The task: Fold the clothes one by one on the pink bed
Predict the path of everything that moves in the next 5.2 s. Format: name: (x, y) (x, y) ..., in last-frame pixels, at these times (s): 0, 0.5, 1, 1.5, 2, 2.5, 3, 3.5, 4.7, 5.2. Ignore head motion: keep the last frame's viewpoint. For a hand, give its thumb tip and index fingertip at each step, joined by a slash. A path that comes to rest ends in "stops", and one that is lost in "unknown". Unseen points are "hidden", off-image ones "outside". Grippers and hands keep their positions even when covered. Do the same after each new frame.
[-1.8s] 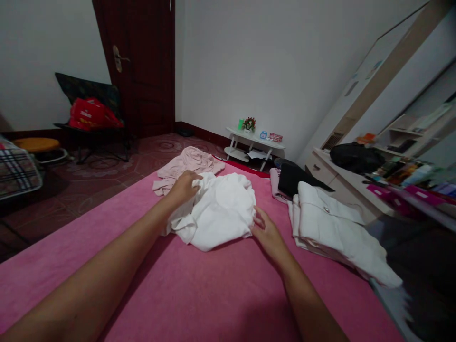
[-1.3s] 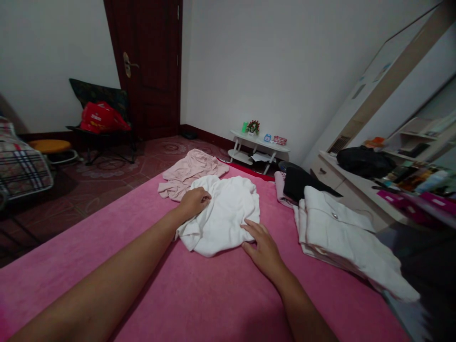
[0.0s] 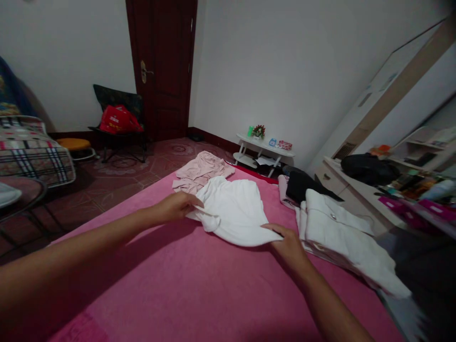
white sleeveless top: (234, 212) (226, 267) (225, 269) (226, 284) (226, 291) (226, 272) (221, 265) (217, 257) (212, 248) (208, 265)
left hand: (197, 209)/(203, 211) (162, 272)/(152, 276) (227, 209)/(226, 195) (203, 236)/(208, 241) (194, 245)/(201, 249) (226, 215)/(230, 209) (220, 224)/(226, 214) (198, 201)/(207, 189) (193, 169)/(191, 169) (223, 216)/(230, 213)
right hand: (269, 237)/(261, 227) outside/(286, 324) (261, 213)/(263, 212) (271, 254)/(264, 236) (270, 275)/(277, 277) (282, 236)/(284, 227) (261, 255)/(263, 240) (257, 278)/(257, 254) outside/(110, 336) (266, 248)/(263, 242)

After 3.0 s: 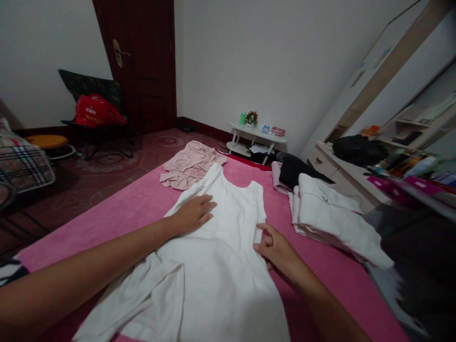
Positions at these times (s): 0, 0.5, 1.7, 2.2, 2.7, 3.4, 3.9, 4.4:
white sleeveless top: (214, 256) (210, 249) (203, 241) (200, 258) (210, 264) (203, 260) (210, 267) (213, 263)
left hand: (212, 215)/(217, 205) (187, 193)/(196, 181) (179, 160)/(176, 161) (213, 207)/(221, 204) (254, 225)/(262, 221) (234, 186)/(229, 187) (257, 225)/(263, 213) (260, 235)/(271, 234)
right hand: (253, 244)/(256, 228) (250, 266)/(250, 242) outside (259, 236)/(255, 231) (257, 254)/(256, 253) (228, 297)/(230, 253) outside (261, 204)/(258, 198)

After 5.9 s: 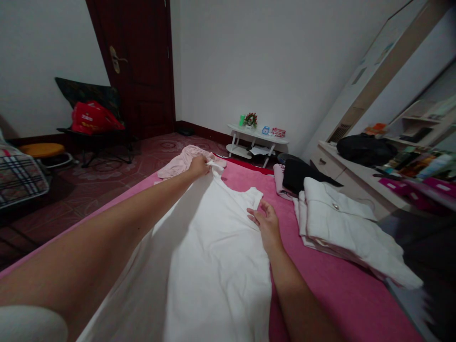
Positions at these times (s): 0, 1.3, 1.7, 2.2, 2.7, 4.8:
white sleeveless top: (210, 252) (233, 217) (234, 216) (236, 217) (235, 219) (217, 263)
left hand: (209, 168)/(208, 165) (227, 178)/(230, 157) (184, 221)/(184, 224) (192, 254)/(198, 229) (187, 242)/(193, 239) unknown
right hand: (254, 209)/(260, 202) (259, 187)/(264, 174) (277, 268)/(272, 252) (280, 270)/(274, 265) (277, 275)/(275, 268) unknown

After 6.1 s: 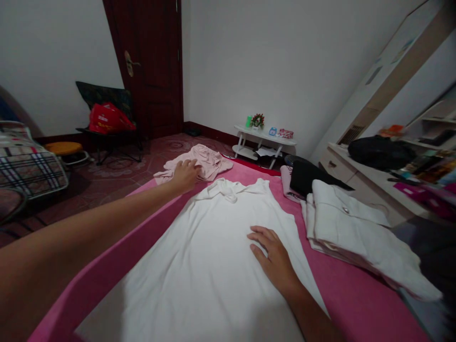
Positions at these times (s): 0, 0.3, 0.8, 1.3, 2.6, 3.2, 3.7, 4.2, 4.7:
white sleeveless top: (224, 252) (224, 252) (225, 251) (234, 253) (233, 237) (225, 240) (224, 256) (230, 252) (228, 245)
crumpled light pink garment: (201, 162) (191, 166) stops
left hand: (196, 180)/(205, 172) (231, 238)/(246, 226) (214, 183)/(217, 178) (227, 210)/(229, 199) (226, 210)/(229, 198) (225, 210)/(228, 199) (221, 205)/(225, 199) (194, 194)/(199, 186) (193, 194)/(189, 193)
right hand: (255, 245)/(248, 239) (255, 244)/(248, 238) (255, 245)/(249, 238) (281, 217)/(277, 210) unknown

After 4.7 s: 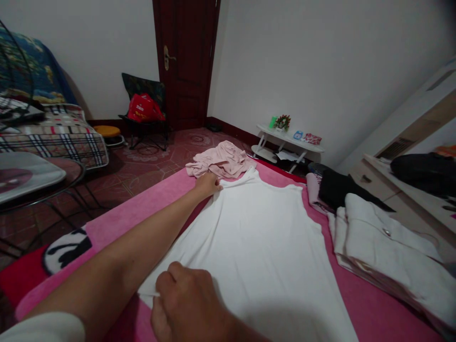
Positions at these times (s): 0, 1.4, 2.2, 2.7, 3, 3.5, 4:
white sleeveless top: (253, 242) (239, 251) (267, 255) (274, 259) (267, 251) (267, 268) (270, 265)
left hand: (221, 187)/(217, 186) (174, 258)/(170, 256) (241, 322)/(251, 313) (266, 257)/(276, 262) (257, 207)/(263, 202) (260, 212)/(264, 201) (269, 225)/(271, 209)
right hand: (156, 310)/(158, 296) (218, 191)/(224, 186) (259, 192)/(261, 194) (264, 201)/(267, 193) (266, 201)/(271, 193) (267, 230)/(271, 212) outside/(248, 335)

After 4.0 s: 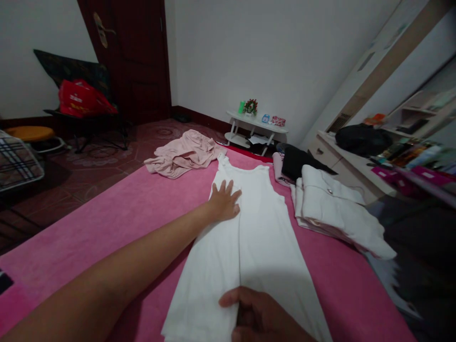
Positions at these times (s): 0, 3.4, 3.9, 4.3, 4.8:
white sleeveless top: (242, 242) (235, 223) (232, 241) (228, 242) (227, 243)
left hand: (239, 207)/(240, 192) (241, 188)/(247, 186) (238, 188)/(239, 184) (239, 190)/(239, 186) (236, 186)/(237, 182)

